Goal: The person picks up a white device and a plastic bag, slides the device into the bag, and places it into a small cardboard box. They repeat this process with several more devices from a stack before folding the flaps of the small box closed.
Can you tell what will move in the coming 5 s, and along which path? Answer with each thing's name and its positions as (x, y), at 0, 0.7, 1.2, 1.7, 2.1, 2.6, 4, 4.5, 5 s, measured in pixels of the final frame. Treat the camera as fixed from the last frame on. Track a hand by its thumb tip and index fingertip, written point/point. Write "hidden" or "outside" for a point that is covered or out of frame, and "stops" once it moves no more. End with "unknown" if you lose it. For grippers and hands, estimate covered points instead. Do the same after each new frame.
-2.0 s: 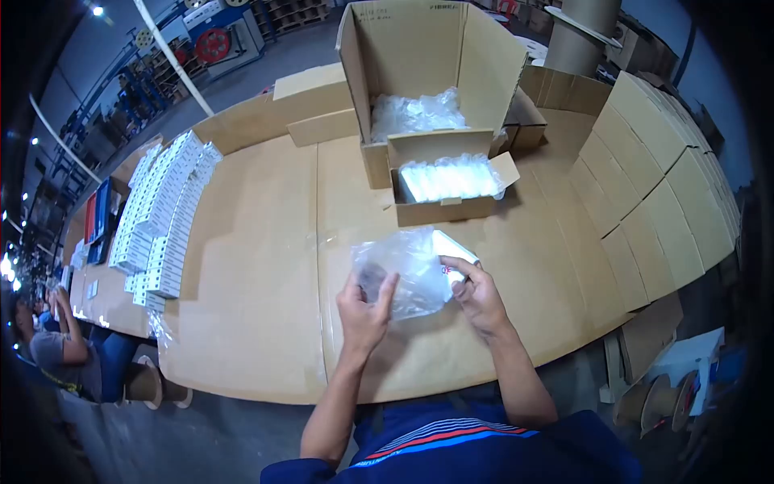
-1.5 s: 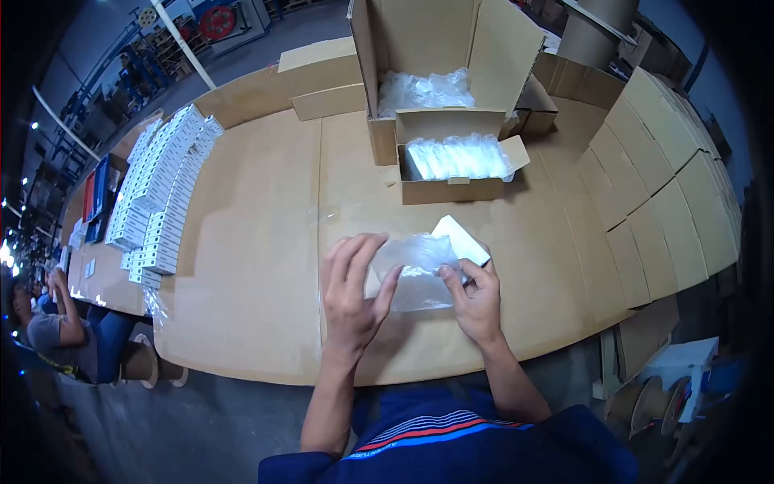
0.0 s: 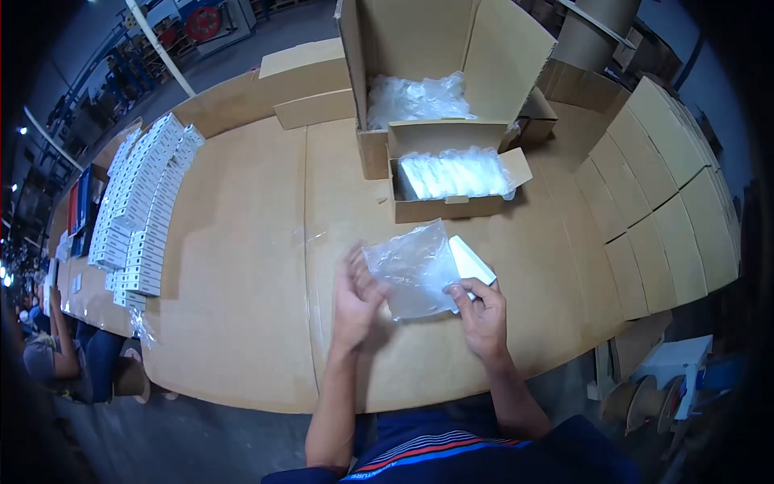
white rectangular device: (467, 269) (458, 235) (418, 265) (404, 288) (404, 281) (407, 292) (404, 305) (444, 230) (407, 166)
clear plastic bag: (411, 271) (419, 306) (416, 307) (418, 323) (407, 309) (407, 294) (404, 306) (441, 229) (405, 163)
left hand: (392, 282)/(364, 247) (428, 319)/(406, 287) (429, 313)/(395, 276) (382, 302)/(387, 282) (367, 293)/(380, 275) (361, 290)/(368, 259) (398, 312)/(394, 294) (393, 253)/(383, 221) (394, 234)/(389, 198)
right hand: (450, 289)/(446, 290) (476, 242)/(492, 200) (448, 272)/(433, 273) (423, 284)/(410, 257) (435, 288)/(436, 275) (437, 291)/(442, 268) (421, 316)/(418, 295) (468, 240)/(470, 225) (410, 186)/(415, 163)

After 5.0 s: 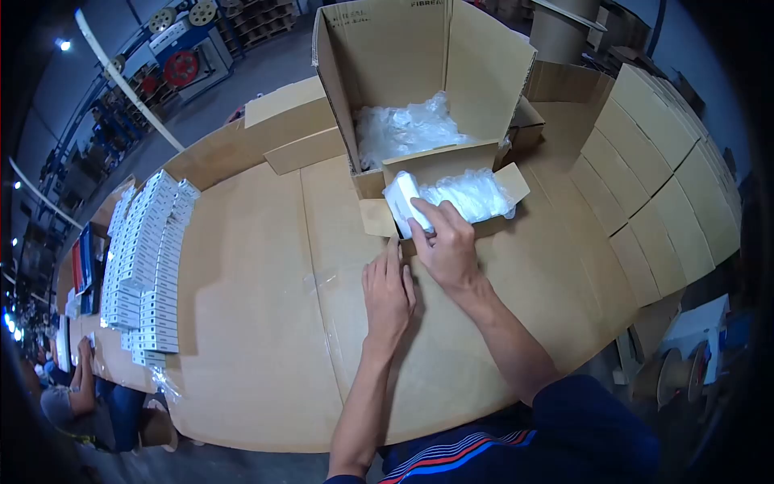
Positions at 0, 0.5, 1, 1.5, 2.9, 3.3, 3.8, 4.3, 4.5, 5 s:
white rectangular device: hidden hidden hidden hidden (135, 286) (202, 299) (437, 104) (482, 76) (485, 79) (459, 118)
clear plastic bag: hidden hidden hidden hidden hidden hidden hidden hidden (421, 130) (402, 157)
left hand: (404, 271)/(394, 238) (399, 269)/(393, 238) (373, 304)/(352, 270) (178, 327)/(164, 314) (133, 300)/(125, 288) (213, 324)/(202, 312) (377, 158)/(376, 143) (423, 143)/(413, 132) (423, 131)/(418, 125) (382, 164)/(390, 162)
right hand: (413, 224)/(415, 201) (403, 247)/(401, 219) (418, 250)/(409, 212) (259, 297)/(234, 277) (150, 269)/(126, 251) (214, 297)/(208, 284) (458, 133)/(433, 123) (489, 92)/(474, 80) (492, 96)/(478, 83) (454, 175)/(449, 119)

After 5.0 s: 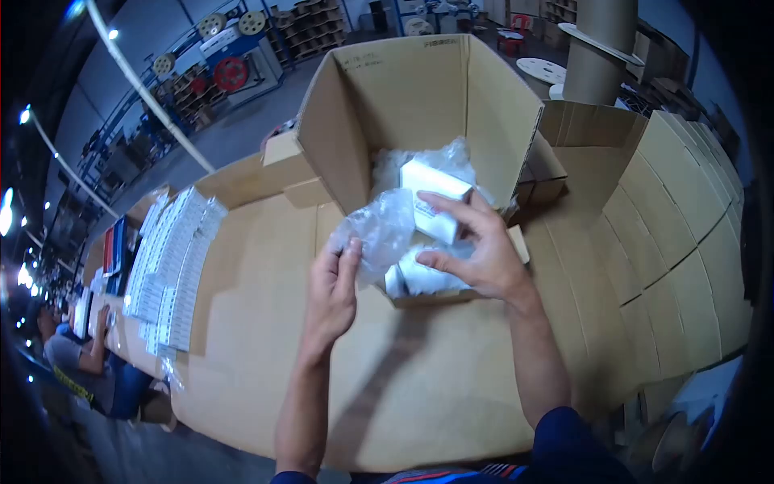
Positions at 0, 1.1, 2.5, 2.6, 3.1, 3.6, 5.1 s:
white rectangular device: (433, 200) (375, 382) (427, 363) (422, 360) (412, 368) (386, 367) (384, 344)
clear plastic bag: (376, 234) (355, 403) (383, 376) (377, 374) (369, 379) (385, 391) (384, 378)
left hand: (353, 242)/(366, 237) (312, 385)/(322, 380) (336, 380)/(325, 366) (356, 384)/(352, 375) (379, 395)/(365, 373) (392, 402)/(376, 383) (389, 384)/(376, 365)
right hand: (417, 262)/(425, 198) (371, 411)/(382, 404) (415, 384)/(414, 386) (410, 384)/(408, 387) (404, 393)/(403, 387) (408, 376)/(396, 377) (413, 345)/(394, 347)

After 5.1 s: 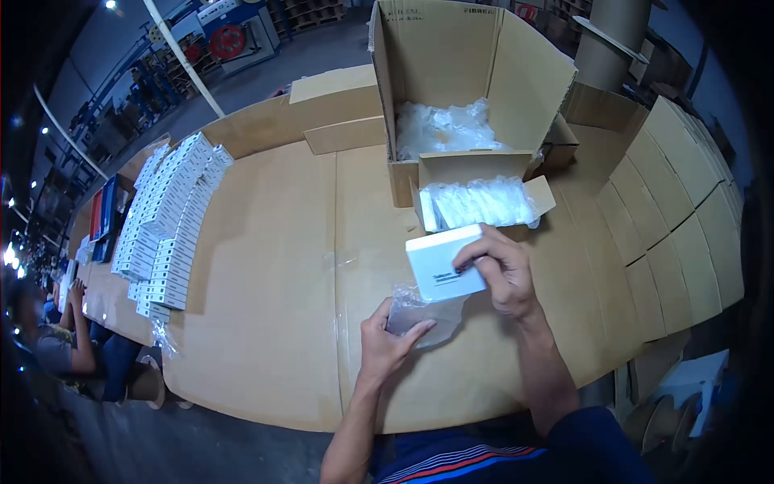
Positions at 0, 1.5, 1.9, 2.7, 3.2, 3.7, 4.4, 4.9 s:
white rectangular device: (447, 263) (436, 304) (433, 302) (432, 317) (443, 311) (458, 200) (439, 195) (440, 202)
clear plastic bag: (426, 316) (436, 303) (431, 299) (432, 312) (439, 314) (457, 195) (437, 191) (440, 199)
left hand: (433, 322)/(416, 303) (395, 305)/(405, 276) (404, 299)/(396, 270) (397, 300)/(397, 282) (432, 314)/(432, 303) (454, 253)/(415, 192) (449, 236)/(424, 191) (451, 236)/(424, 187)
right hand: (477, 262)/(460, 264) (475, 286)/(466, 281) (443, 309)/(442, 287) (443, 331)/(436, 309) (463, 319)/(458, 302) (466, 224)/(478, 203) (440, 220)/(442, 199) (419, 236)/(439, 203)

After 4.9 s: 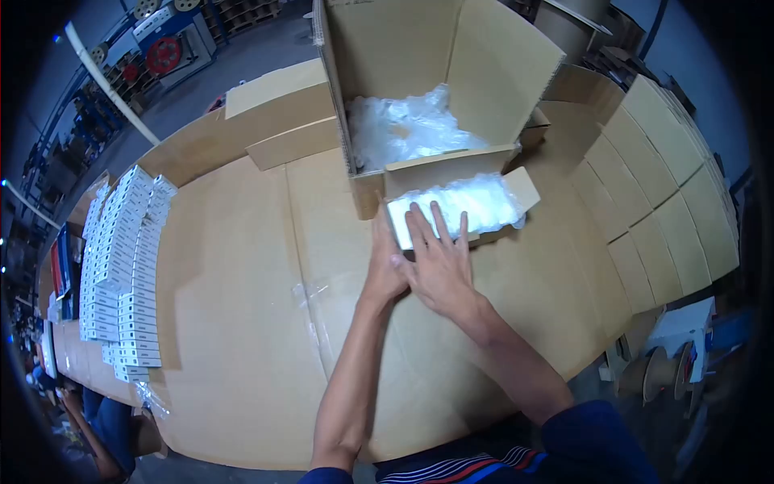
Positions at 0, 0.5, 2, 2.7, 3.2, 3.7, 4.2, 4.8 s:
small cardboard box with lid: (453, 207) (454, 209) (452, 299) stops
left hand: (431, 251)/(393, 198) (446, 250)/(403, 205) (439, 331)/(387, 303) (416, 332)/(408, 324) (437, 342)/(437, 325) (433, 333)/(446, 316) (444, 343)/(444, 332) (448, 332)/(442, 333)
right hand: (396, 257)/(414, 215) (501, 233)/(509, 192) (465, 301)/(479, 256) (478, 329)/(481, 321) (513, 302)/(514, 293) (477, 327)/(475, 303) (473, 324)/(474, 320) (472, 325)/(478, 325)

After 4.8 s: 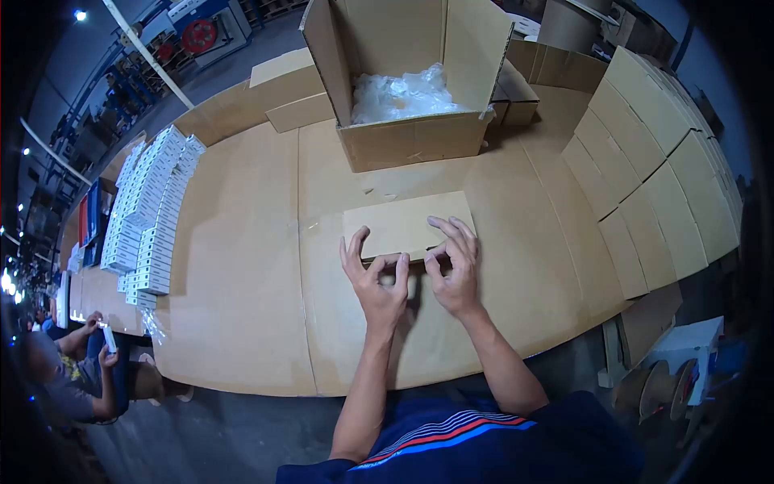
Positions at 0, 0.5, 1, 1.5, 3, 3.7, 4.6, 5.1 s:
small cardboard box with lid: (409, 229) (409, 227) (408, 227) (411, 225) (603, 262) (569, 187) (567, 181) (567, 181)
left hand: (404, 259)/(399, 260) (404, 257)/(396, 261) (407, 253)/(391, 227) (395, 247)/(365, 215) (591, 262)/(578, 218) (563, 175)/(538, 145) (543, 147)/(529, 117) (501, 95)/(488, 82)
right hand: (429, 257)/(434, 257) (425, 256)/(434, 253) (430, 253)/(454, 191) (427, 249)/(459, 189) (603, 300)/(630, 299) (572, 233)/(599, 227) (572, 218)/(589, 213) (484, 116)/(506, 91)

